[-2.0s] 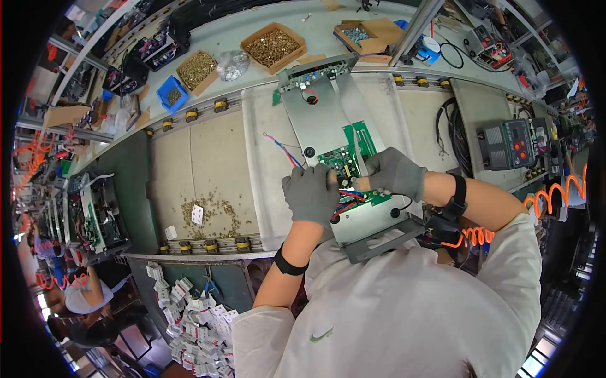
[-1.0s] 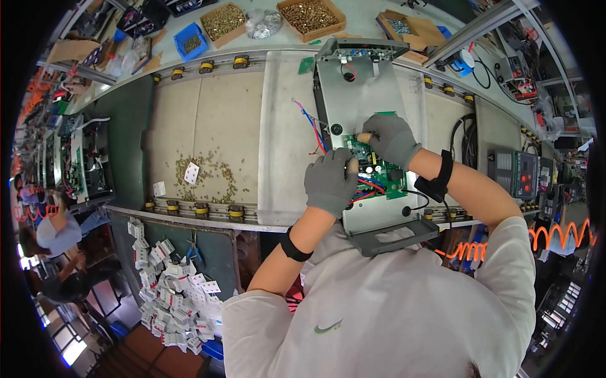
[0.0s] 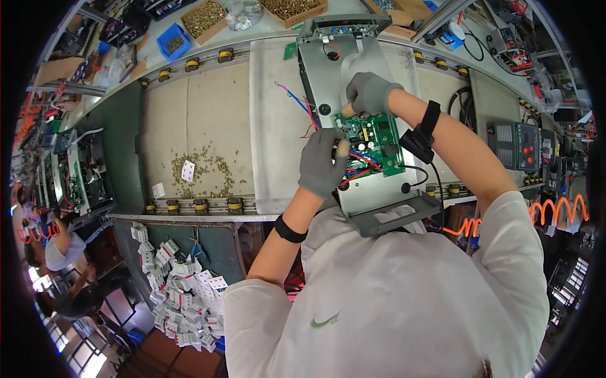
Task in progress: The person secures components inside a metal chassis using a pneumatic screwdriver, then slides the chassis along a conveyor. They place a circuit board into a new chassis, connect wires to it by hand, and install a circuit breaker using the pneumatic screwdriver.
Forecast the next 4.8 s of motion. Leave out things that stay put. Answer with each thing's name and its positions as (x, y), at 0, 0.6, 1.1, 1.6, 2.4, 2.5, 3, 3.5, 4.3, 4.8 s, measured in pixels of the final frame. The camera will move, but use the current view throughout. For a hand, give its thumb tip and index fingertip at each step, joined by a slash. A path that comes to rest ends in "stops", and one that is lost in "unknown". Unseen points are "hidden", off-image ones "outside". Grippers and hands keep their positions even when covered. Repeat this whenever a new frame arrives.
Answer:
green circuit board: (369, 142) (370, 129) stops
white circuit breaker with red switches: hidden (319, 183) (319, 183) (310, 168) (339, 236) (359, 245) (399, 211) (365, 166) (448, 165) (442, 190)
red and blue wire pair: (302, 105) (376, 114) (362, 164) (405, 125) (389, 109) stops
left hand: (346, 143)/(341, 136) (315, 142)/(315, 120) (327, 210)/(319, 202) (297, 174)/(314, 163) (344, 238)/(279, 177) (361, 240)/(291, 182) (386, 227)/(369, 169) (326, 131)/(369, 134) (418, 184)/(405, 134) (418, 215)/(404, 145)
right hand: (353, 112)/(358, 110) (374, 131)/(379, 141) (391, 153)/(384, 145) (419, 104)/(426, 121) (394, 220)/(401, 187) (371, 240)/(382, 192) (392, 225)/(396, 172) (416, 182)/(423, 141) (415, 188)/(447, 135) (424, 207)/(422, 144)

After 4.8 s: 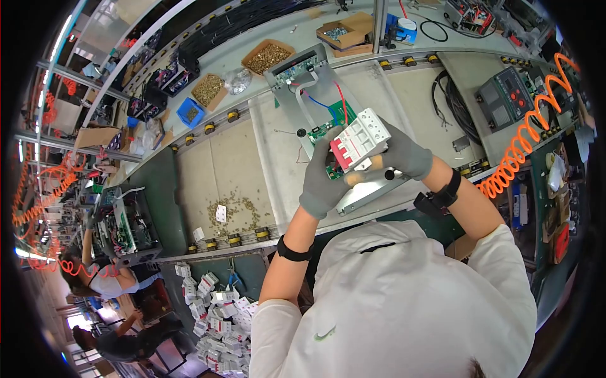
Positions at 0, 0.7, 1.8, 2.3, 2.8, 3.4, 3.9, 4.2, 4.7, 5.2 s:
grey metal chassis: (333, 129) (333, 129) (338, 133) (338, 134) (343, 137) (339, 139) stops
white circuit breaker with red switches: (361, 140) (358, 167) (364, 180) (360, 177) (360, 175) (366, 171) (365, 171) (370, 180) (370, 192) (366, 189)
left hand: (367, 175)/(335, 127) (357, 194)/(350, 144) (360, 196)/(372, 164) (358, 195)/(367, 161) (357, 198)/(368, 161) (358, 189)/(376, 162) (362, 189)/(374, 154) (370, 199)/(379, 163) (357, 200)/(379, 171) (351, 197)/(356, 167)
right hand: (368, 165)/(352, 121) (379, 179)/(380, 159) (406, 165)/(396, 160) (409, 164)/(397, 160) (409, 165)/(399, 160) (406, 163)/(398, 160) (406, 162)/(398, 159) (405, 161)/(396, 160) (402, 160)/(397, 158) (407, 162)/(400, 161)

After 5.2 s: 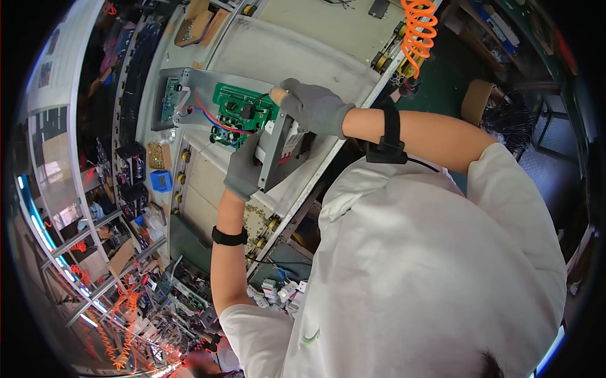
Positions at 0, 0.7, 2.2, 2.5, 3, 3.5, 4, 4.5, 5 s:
red and silver pneumatic screwdriver: hidden hidden hidden hidden hidden (401, 90) (420, 101) (307, 218) (345, 216)
left hand: (276, 160)/(260, 132) (281, 174)/(261, 138) (255, 210)/(251, 206) (254, 214)/(248, 211) (243, 222)/(241, 225) (265, 227)/(263, 219) (338, 199)/(348, 202) (297, 222)/(299, 200) (365, 223)/(350, 197)
right hand: (274, 96)/(285, 93) (303, 122)/(286, 99) (348, 165)/(345, 159) (359, 169)/(358, 162) (413, 132)/(412, 127) (410, 79)/(410, 68) (430, 92)/(424, 81) (356, 214)/(348, 193) (367, 223)/(355, 213)

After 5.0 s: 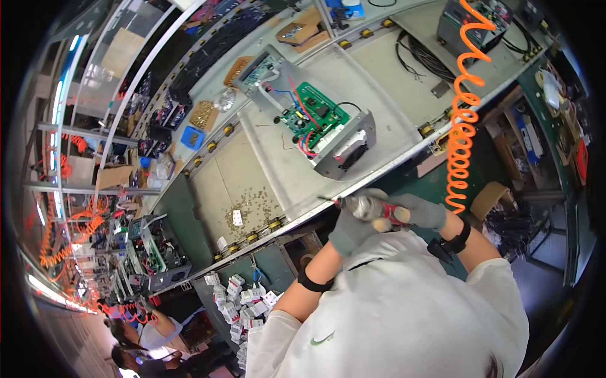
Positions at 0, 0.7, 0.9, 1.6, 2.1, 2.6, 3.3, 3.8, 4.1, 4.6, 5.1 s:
grey metal chassis: (306, 113) (306, 113) (306, 113) (306, 113) (306, 113) (309, 119) (311, 120) (311, 120) (313, 120) stops
red and silver pneumatic screwdriver: (374, 209) (408, 214) (404, 217) (401, 222) (405, 214) (405, 212) (380, 199) (371, 195) (372, 194) (375, 194) (380, 192)
left hand: (388, 220)/(382, 197) (352, 189)/(357, 184) (346, 185)/(356, 190) (350, 186)/(356, 196) (347, 182)/(333, 175) (329, 166)/(323, 143) (319, 160)/(320, 140) (321, 158)/(320, 138) (325, 159)/(325, 140) (327, 161)/(328, 143) (324, 161)/(323, 140)
right hand: (395, 211)/(379, 214) (423, 223)/(418, 226) (420, 228)/(422, 232) (415, 231)/(417, 233) (420, 226)/(413, 238) (412, 227)/(410, 236) (388, 213)/(377, 214) (371, 209)/(370, 201) (375, 208)/(373, 211) (376, 212)/(378, 218) (381, 210)/(381, 217)

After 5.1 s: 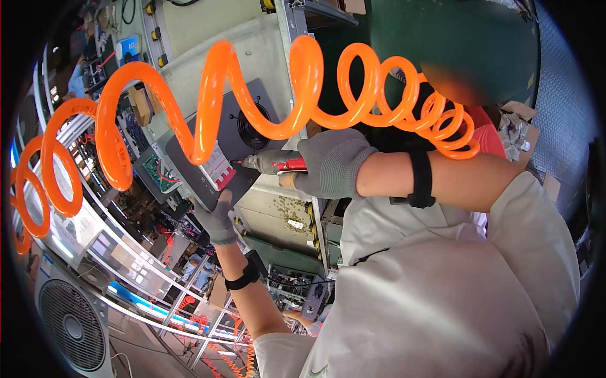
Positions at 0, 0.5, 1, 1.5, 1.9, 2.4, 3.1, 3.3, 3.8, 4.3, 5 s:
red and silver pneumatic screwdriver: (276, 163) (276, 165) (319, 185) (313, 226) (309, 234) (310, 236) (257, 196) (253, 199) (252, 191) (241, 204) (243, 188)
left hand: (226, 193)/(208, 180) (227, 191)/(209, 178) (264, 226)/(258, 206) (243, 209)/(254, 191) (238, 223)/(259, 203) (243, 226)/(256, 210) (219, 189)/(197, 183) (219, 187)/(198, 182) (219, 188)/(199, 183) (222, 183)/(200, 183) (218, 181)/(198, 181)
right hand: (296, 182)/(322, 168) (290, 185)/(315, 165) (335, 219)/(360, 186) (335, 259)/(350, 227) (327, 267)/(354, 233) (327, 268)/(356, 237) (270, 224)/(302, 191) (264, 228)/(298, 196) (266, 221)/(298, 182) (250, 234)/(288, 201) (256, 218)/(284, 185)

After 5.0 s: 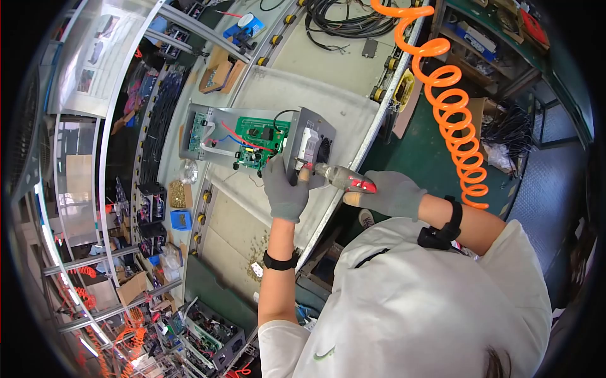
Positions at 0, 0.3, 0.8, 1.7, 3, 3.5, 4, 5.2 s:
grey metal chassis: (259, 140) (260, 138) (258, 142) (273, 141) (256, 143) stops
red and silver pneumatic screwdriver: (347, 179) (399, 167) (419, 111) (414, 104) (414, 95) (391, 120) (416, 152) (411, 110)
left hand: (306, 168)/(286, 156) (301, 161)/(287, 157) (292, 194)/(274, 187) (316, 188)/(302, 185) (340, 210)/(339, 205) (417, 119)/(405, 106) (445, 71)/(448, 84) (312, 210)/(305, 208)
right hand: (351, 200)/(369, 194) (415, 193)/(420, 177) (419, 119)/(425, 113) (409, 104)/(410, 105) (408, 84)/(408, 87) (435, 33)/(442, 51) (416, 144)/(411, 140) (404, 117)/(406, 104)

